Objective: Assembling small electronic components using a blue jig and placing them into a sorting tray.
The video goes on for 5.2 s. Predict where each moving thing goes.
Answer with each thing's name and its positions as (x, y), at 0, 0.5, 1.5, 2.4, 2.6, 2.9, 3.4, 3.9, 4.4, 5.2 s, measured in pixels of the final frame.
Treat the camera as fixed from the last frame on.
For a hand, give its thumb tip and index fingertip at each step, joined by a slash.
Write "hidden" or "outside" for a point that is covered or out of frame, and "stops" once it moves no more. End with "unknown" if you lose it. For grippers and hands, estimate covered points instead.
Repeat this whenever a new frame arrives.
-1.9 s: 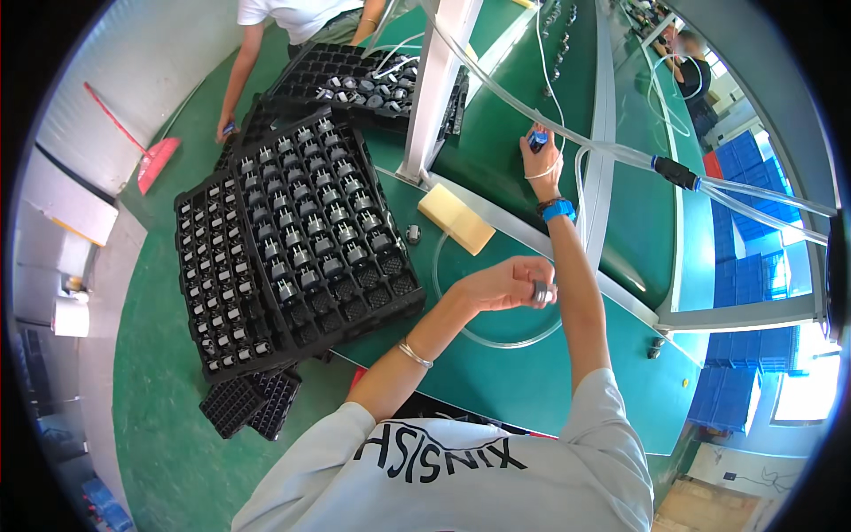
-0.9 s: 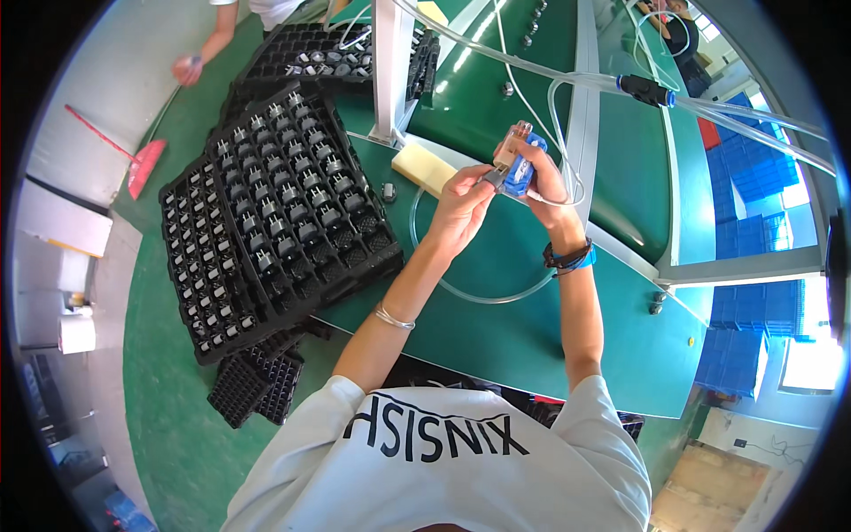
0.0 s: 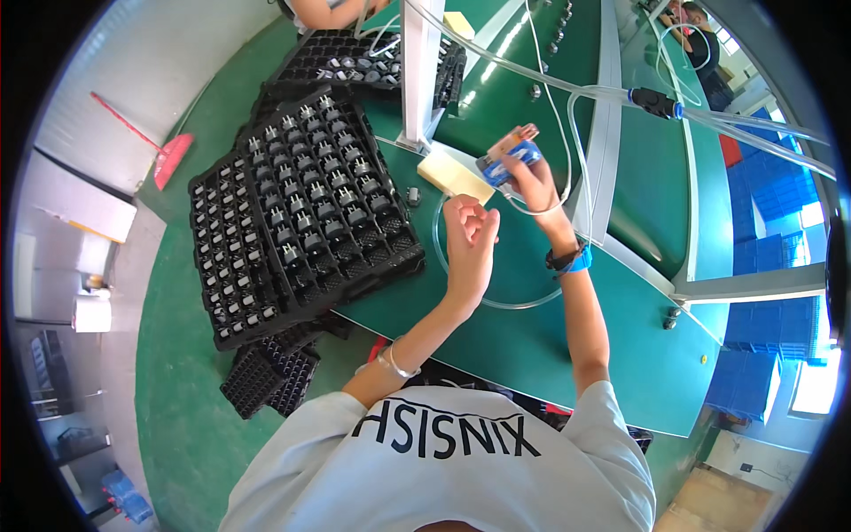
blue handheld pneumatic jig: (509, 156) (471, 167) (464, 170) stops
small dark two-pin plug: (414, 197) (414, 195) hidden hidden (548, 331) (553, 320) stops
left hand: (493, 208)/(480, 196) (411, 205)/(408, 184) (548, 326)/(541, 338) (548, 333)/(547, 341) (548, 333)/(552, 344) (556, 317)/(563, 333) (558, 304)/(557, 324) (557, 308)/(560, 326) (555, 317)/(563, 328) (552, 321)/(557, 328)
right hand: (506, 158)/(503, 150) (462, 179)/(471, 154) (447, 192)/(468, 150) (454, 186)/(467, 160) (454, 187)/(468, 157) (452, 189)/(469, 159) (452, 189)/(470, 159) (452, 189)/(471, 159) (452, 188)/(470, 162) (451, 189)/(470, 166)

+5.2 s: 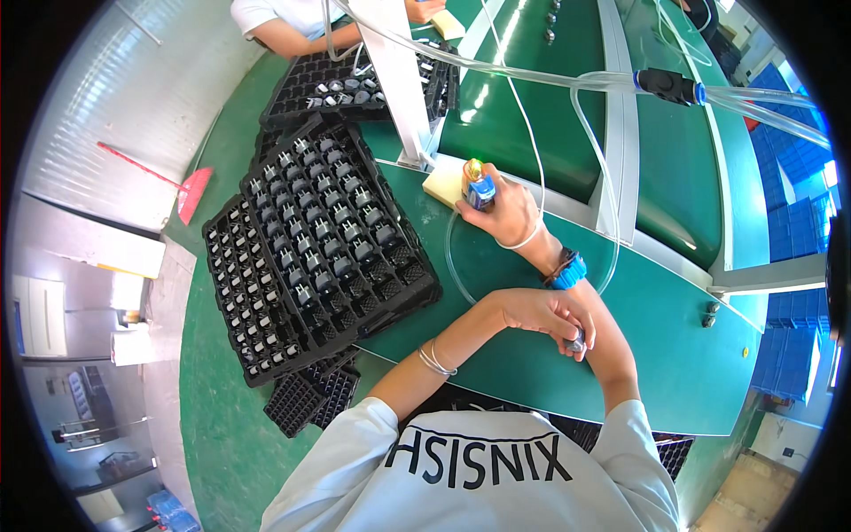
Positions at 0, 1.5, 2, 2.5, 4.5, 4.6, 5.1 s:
blue handheld pneumatic jig: (479, 186) (482, 188) (483, 190) (549, 100) (478, 179) stops
small dark two-pin plug: (576, 342) hidden hidden (489, 297) hidden hidden hidden
small dark two-pin plug: hidden hidden hidden hidden (388, 228) (385, 226) (438, 283)
left hand: (579, 340)/(585, 345) (648, 490)/(657, 479) (585, 332)/(604, 323) (477, 327)/(493, 257) (391, 236)/(386, 223) (388, 231)/(384, 221) (421, 284)/(431, 269)
right hand: (461, 205)/(480, 177) (462, 207)/(477, 173) (458, 207)/(473, 169) (532, 99)/(542, 96) (466, 199)/(475, 155) (465, 208)/(478, 155) (464, 199)/(473, 170)

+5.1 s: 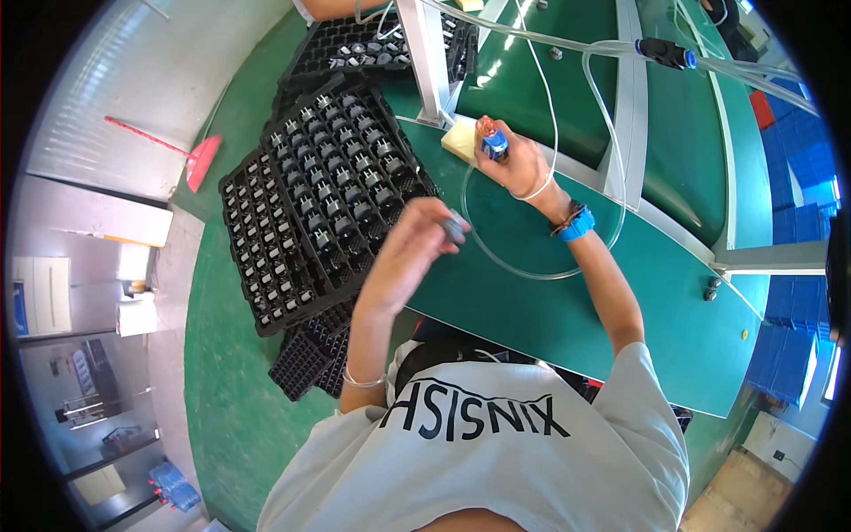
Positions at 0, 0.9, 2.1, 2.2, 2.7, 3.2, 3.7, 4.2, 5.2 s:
blue handheld pneumatic jig: (493, 141) (444, 164) (475, 217) (480, 201) (497, 136) (493, 137) (492, 139) (492, 139) (557, 58)
small dark two-pin plug: (455, 226) (451, 268) (452, 256) (453, 237) hidden hidden hidden hidden hidden
small dark two-pin plug: hidden hidden hidden hidden hidden (381, 196) (443, 216) (532, 266) (606, 449)
left hand: (439, 226)/(448, 214) (455, 276)/(451, 254) (463, 261)/(443, 232) (461, 248)/(435, 212) (399, 207)/(391, 185) (384, 201)/(378, 188) (428, 221)/(431, 206) (526, 264)/(536, 260) (574, 501)/(626, 506)
right hand: (479, 156)/(488, 130) (435, 178)/(438, 150) (462, 205)/(445, 201) (474, 179)/(460, 175) (486, 152)/(488, 124) (479, 156)/(489, 118) (481, 151)/(487, 128) (479, 154)/(490, 132) (539, 61)/(557, 55)

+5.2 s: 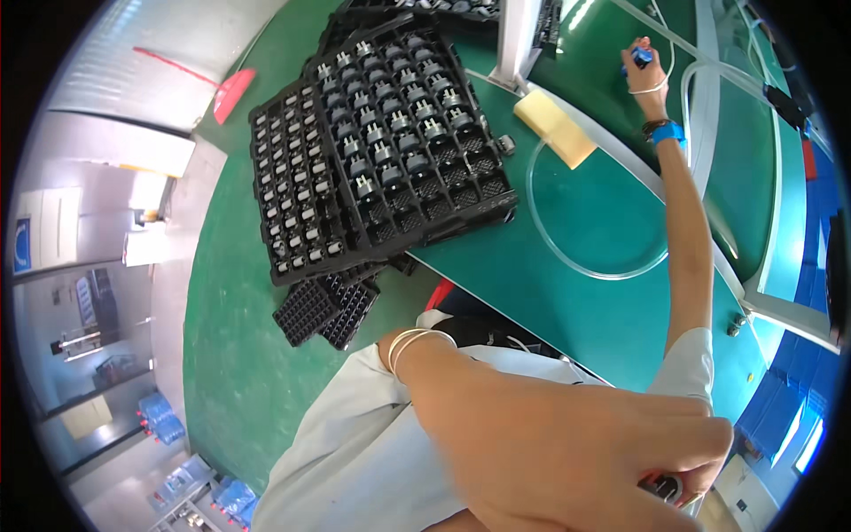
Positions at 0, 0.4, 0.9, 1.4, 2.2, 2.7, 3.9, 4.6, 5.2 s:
blue handheld pneumatic jig: (641, 56) (636, 58) (573, 195) (589, 156) (572, 117) (635, 67) (586, 121) (572, 114) (634, 69)
small dark two-pin plug: (664, 488) (662, 474) (549, 233) (561, 166) hidden hidden (649, 62) (649, 62) hidden
small dark two-pin plug: hidden hidden hidden hidden (451, 158) (467, 210) (567, 128) hidden hidden
small dark two-pin plug: hidden hidden hidden hidden hidden hidden (396, 173) (399, 170) (441, 192)
left hand: outside (624, 497)/(694, 454) (535, 245)/(533, 211) (481, 205)/(467, 178) (411, 162)/(413, 148) (430, 209)/(425, 184) (406, 178)/(400, 156) (385, 175)/(386, 158) (434, 203)/(421, 178)
right hand: (623, 54)/(641, 52) (626, 59)/(640, 51) (589, 164)/(537, 162) (591, 146)/(570, 137) (552, 128)/(572, 96) (619, 64)/(632, 62) (569, 127)/(574, 110) (558, 123)/(573, 97) (619, 66)/(633, 65)

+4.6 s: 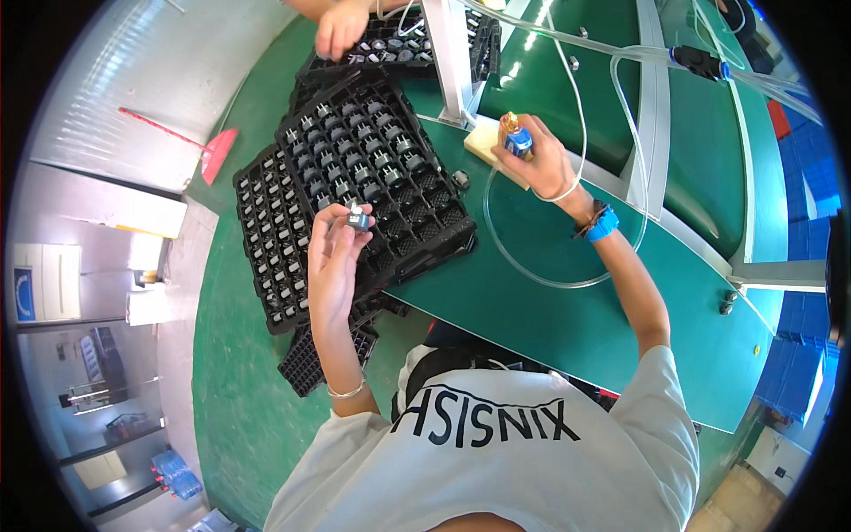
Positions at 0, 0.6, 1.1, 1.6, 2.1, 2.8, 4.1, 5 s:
blue handheld pneumatic jig: (516, 137) (575, 77) (482, 189) (502, 190) (525, 140) (566, 90) (532, 148) (519, 139)
small dark two-pin plug: (358, 219) (391, 235) (446, 235) (469, 216) hidden hidden (570, 72) (570, 72)
small dark two-pin plug: hidden hidden (337, 241) (337, 241) (337, 240) (355, 245) (498, 159) hidden
left hand: (351, 225)/(350, 210) (393, 245)/(379, 224) (447, 248)/(437, 223) (430, 244)/(410, 216) (340, 243)/(337, 231) (348, 252)/(346, 229) (370, 226)/(357, 203) (315, 228)/(315, 214)
right hand: (504, 149)/(515, 121) (560, 79)/(574, 74) (478, 167)/(457, 168) (504, 171)/(484, 165) (509, 153)/(517, 125) (545, 88)/(557, 82) (515, 157)/(512, 149) (503, 157)/(519, 121)

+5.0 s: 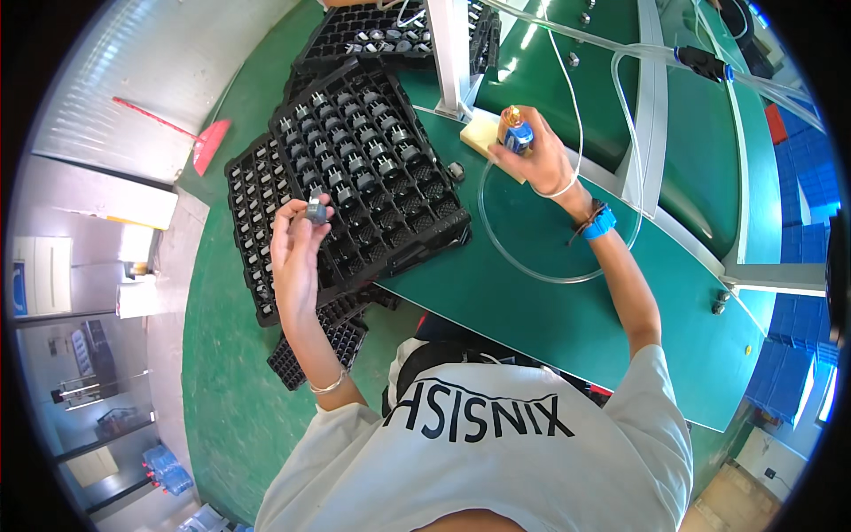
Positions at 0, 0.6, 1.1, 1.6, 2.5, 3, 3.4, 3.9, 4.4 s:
blue handheld pneumatic jig: (516, 132) (576, 71) (516, 134) (500, 179) (522, 133) (522, 132) (516, 136) (520, 127) (521, 138)
small dark two-pin plug: (315, 211) (355, 237) (434, 236) (457, 219) hidden hidden hidden hidden hidden
small dark two-pin plug: (344, 196) (344, 196) (344, 196) (344, 196) (344, 191) (361, 206) (377, 217) (434, 237) (446, 391)
left hand: (307, 217)/(307, 202) (353, 245)/(343, 224) (437, 254)/(419, 225) (429, 226)/(406, 196) (338, 197)/(337, 185) (349, 209)/(355, 193) (363, 221)/(371, 203) (412, 226)/(431, 217) (528, 383)/(549, 403)
right hand: (499, 149)/(516, 114) (560, 72)/(576, 68) (524, 116)/(502, 116) (501, 164)/(484, 156) (506, 152)/(517, 119) (507, 145)/(518, 125) (503, 151)/(513, 128) (506, 139)/(517, 116) (503, 150)/(520, 125)

